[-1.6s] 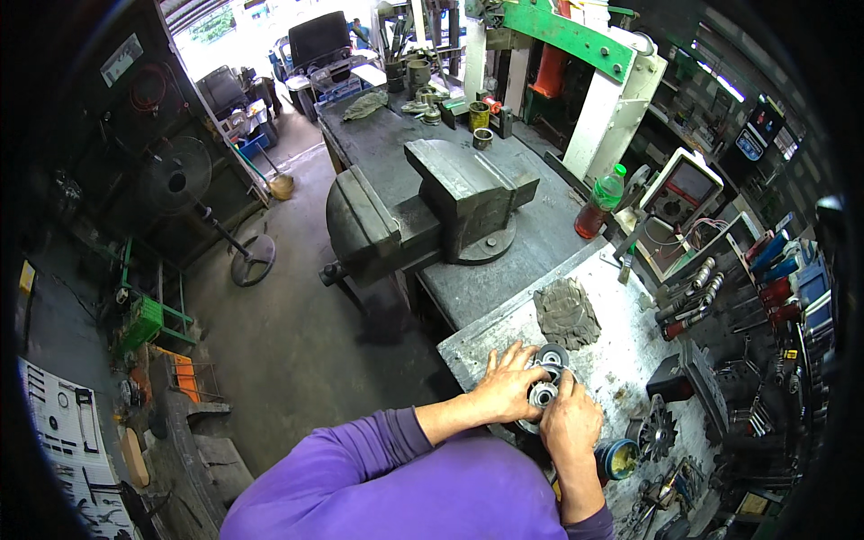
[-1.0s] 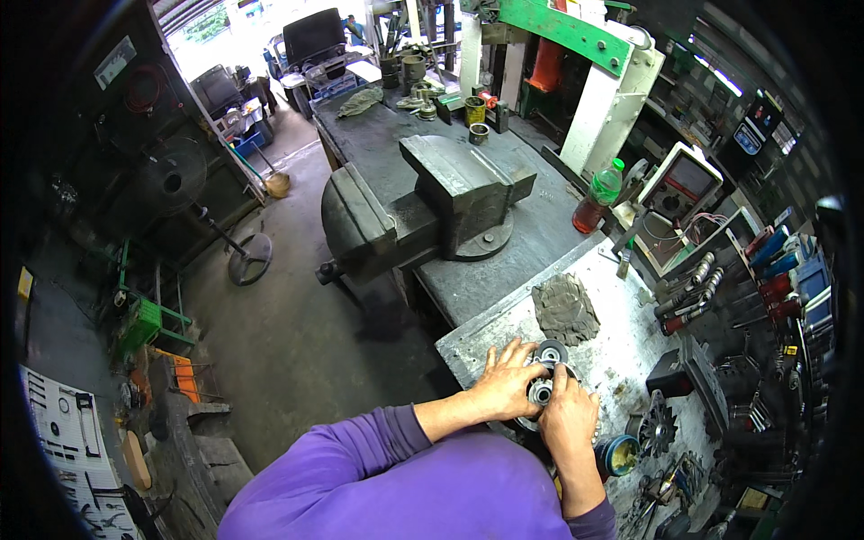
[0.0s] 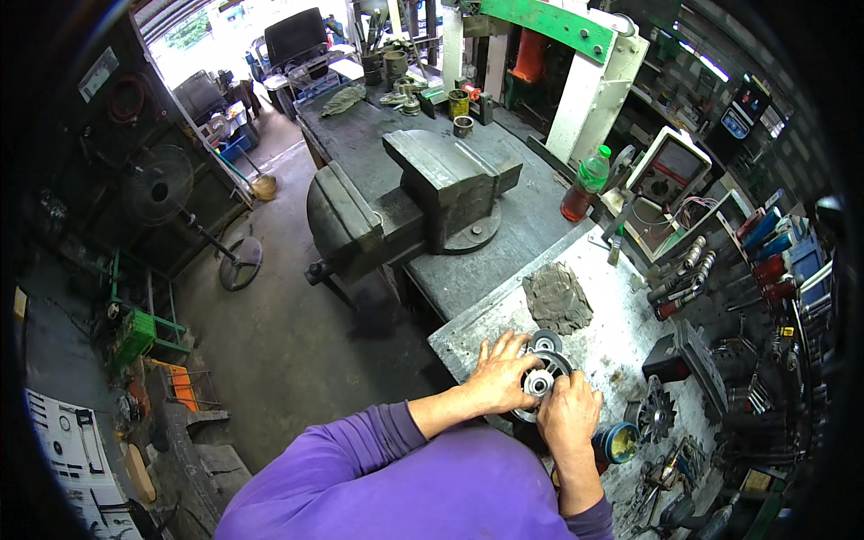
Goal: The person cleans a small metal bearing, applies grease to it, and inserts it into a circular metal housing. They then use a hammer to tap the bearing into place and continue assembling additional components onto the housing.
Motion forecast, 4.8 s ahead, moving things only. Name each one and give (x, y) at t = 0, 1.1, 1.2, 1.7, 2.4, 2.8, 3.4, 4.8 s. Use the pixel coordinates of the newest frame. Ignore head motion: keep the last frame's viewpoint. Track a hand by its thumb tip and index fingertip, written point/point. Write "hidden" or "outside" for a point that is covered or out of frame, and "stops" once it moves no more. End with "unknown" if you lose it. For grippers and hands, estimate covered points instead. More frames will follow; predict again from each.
round spoked metal alternator housing: (539, 383) (539, 388) (539, 384) (538, 384) (519, 368) (508, 364) (499, 356) (535, 384)
left hand: (530, 403)/(536, 365) (531, 405)/(536, 368) (530, 403)/(536, 365) (530, 403)/(535, 366) (505, 384)/(515, 349) (487, 378)/(511, 347) (475, 369)/(506, 339) (515, 376)/(531, 362)
right hand: (553, 391)/(560, 388) (555, 395)/(563, 398) (555, 391)/(563, 395) (551, 393)/(559, 393) (532, 381)/(538, 378) (624, 505)/(629, 505) (622, 511)/(627, 507) (535, 404)/(536, 391)

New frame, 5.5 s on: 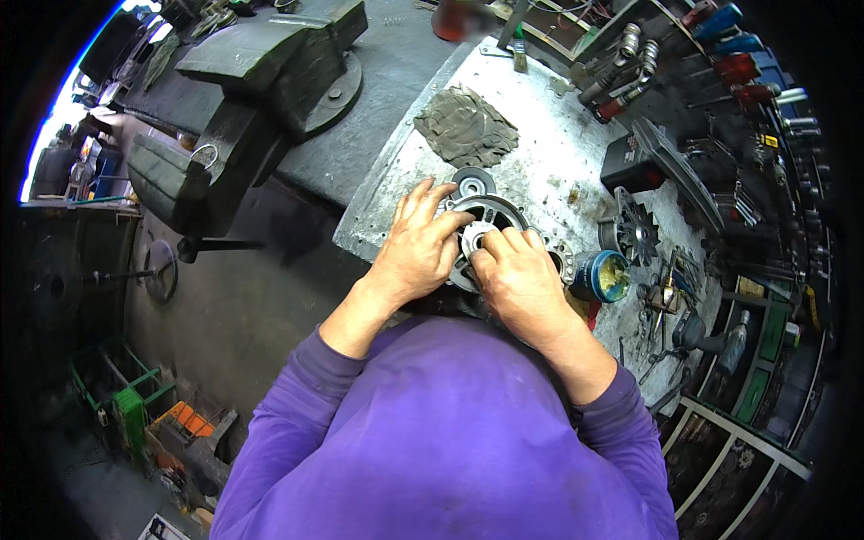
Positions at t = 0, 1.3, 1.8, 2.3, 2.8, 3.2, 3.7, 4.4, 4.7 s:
round spoked metal alternator housing: (481, 239) (458, 227) (457, 225) (463, 229) (479, 241) (479, 239) (484, 236) stops
left hand: (446, 236)/(466, 216) (424, 227)/(441, 208) (423, 225)/(440, 208) (445, 232)/(451, 211) (459, 233)/(462, 214) (445, 232)/(461, 214) (451, 235)/(467, 215) (457, 236)/(476, 216) (456, 235)/(476, 216)
right hand: (482, 274)/(483, 268) (437, 260)/(444, 250) (439, 263)/(446, 262) (450, 255)/(463, 251) (483, 272)/(481, 265) (474, 268)/(480, 264) (473, 278)/(487, 267) (478, 262)/(481, 243) (478, 260)/(485, 247)

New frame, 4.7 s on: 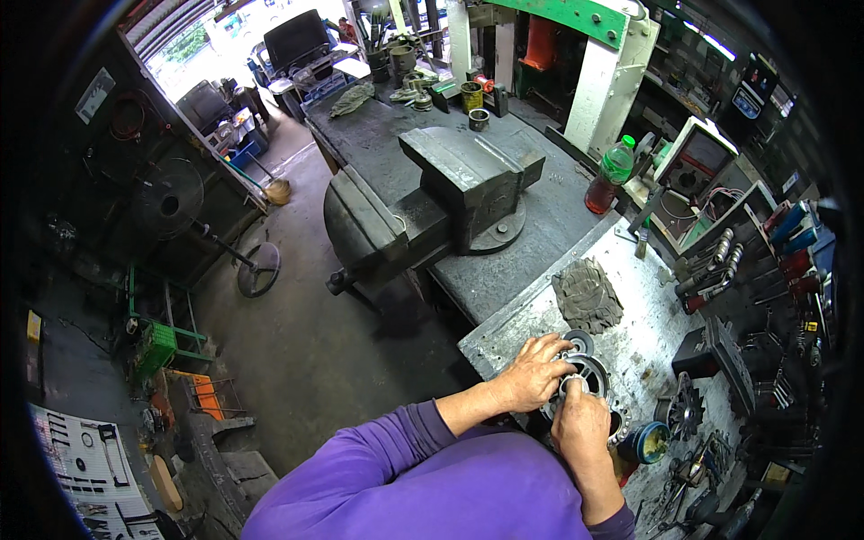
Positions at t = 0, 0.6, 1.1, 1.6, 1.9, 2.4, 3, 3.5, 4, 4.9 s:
round spoked metal alternator housing: (574, 386) (574, 387) (574, 387) (576, 389) (575, 388) (561, 380) (546, 368) (547, 367) (556, 377) (568, 389)
small metal screw: hidden hidden hidden hidden hidden hidden hidden (663, 508) (672, 469) hidden
left hand: (552, 378)/(572, 368) (549, 376)/(569, 367) (553, 377)/(569, 367) (559, 384)/(570, 370) (559, 384)/(568, 368) (549, 387)/(544, 377) (529, 384)/(530, 371) (531, 384)/(527, 375) (544, 393)/(536, 385) (538, 383)/(543, 334)
right hand: (561, 402)/(571, 394) (556, 403)/(571, 403) (557, 403)/(574, 402) (559, 406)/(574, 410) (556, 405)/(570, 411) (625, 475)/(630, 473) (654, 499)/(662, 497) (664, 503)/(666, 502) (668, 475)/(676, 470) (573, 384)/(575, 374)

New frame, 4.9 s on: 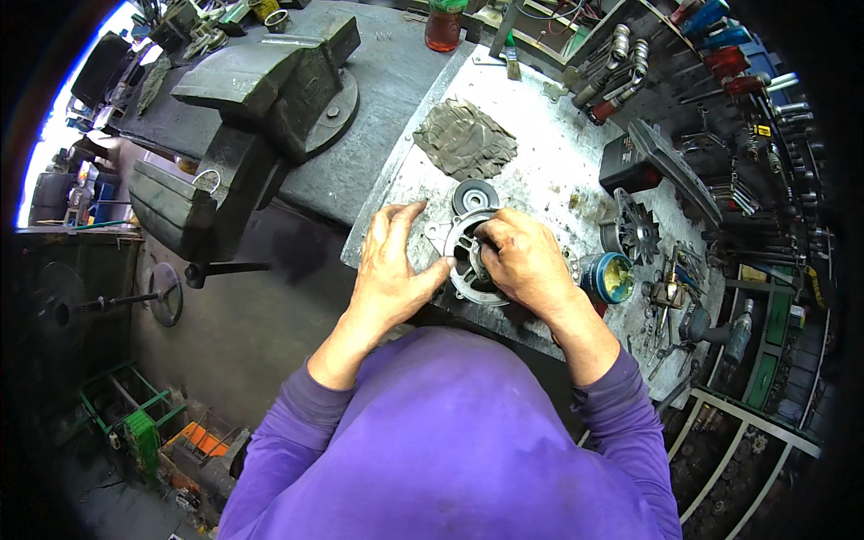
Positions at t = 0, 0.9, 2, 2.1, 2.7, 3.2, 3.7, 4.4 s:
left hand: (445, 264)/(422, 206) (468, 265)/(445, 200) (465, 257)/(445, 200) (465, 257)/(445, 200) (465, 257)/(446, 201) (465, 259)/(446, 202) (465, 259)/(446, 204) (473, 252)/(459, 234)
right hand: (488, 248)/(484, 235) (486, 244)/(494, 239) (474, 231)/(497, 229) (474, 236)/(495, 227) (473, 235)/(489, 223) (476, 241)/(480, 223) (471, 235)/(486, 224) (509, 242)/(525, 211)

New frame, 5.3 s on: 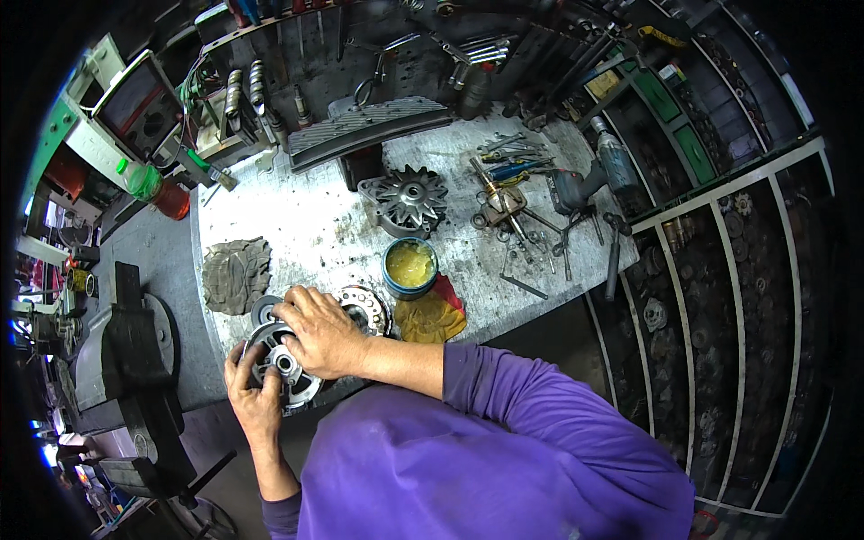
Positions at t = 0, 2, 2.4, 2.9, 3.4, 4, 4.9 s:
right hand: (289, 341)/(280, 309) (290, 343)/(282, 311) (298, 334)/(286, 306) (299, 334)/(287, 306) (294, 341)/(283, 308) (295, 341)/(284, 309) (281, 325)/(272, 280)

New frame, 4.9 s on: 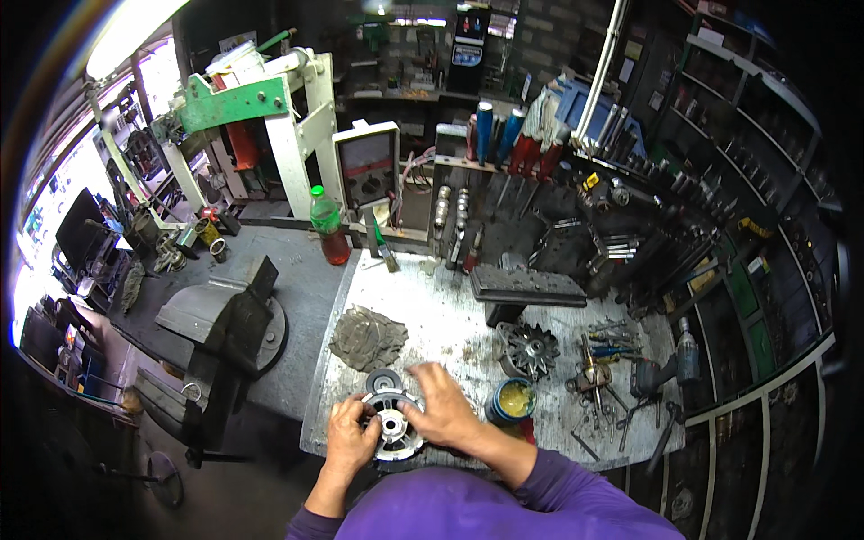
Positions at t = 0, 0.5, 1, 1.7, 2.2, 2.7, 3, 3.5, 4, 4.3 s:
round spoked metal alternator housing: (391, 424) (393, 422) (393, 423) (401, 424) (398, 417) (408, 419) (409, 417) (410, 421) (411, 418) (401, 423)
blue-handled screwdriver: (483, 132) (485, 128) (493, 206) (427, 406) (395, 399) (413, 407) (414, 395) (409, 404) (408, 392) (408, 385)
left hand: (377, 420)/(370, 413) (368, 428)/(356, 412) (379, 424)/(373, 407) (410, 425)/(405, 413) (417, 425)/(408, 413) (415, 418)/(405, 391) (419, 420)/(406, 403) (420, 421)/(409, 403) (418, 424)/(411, 400) (413, 421)/(403, 405)
right hand: (404, 396)/(413, 361) (479, 115)/(489, 91) (507, 180)/(495, 169) (430, 380)/(398, 367) (360, 400)/(346, 392) (395, 433)/(392, 426) (407, 417)/(407, 414) (381, 419)/(386, 421) (401, 383)/(387, 378) (393, 379)/(379, 381)

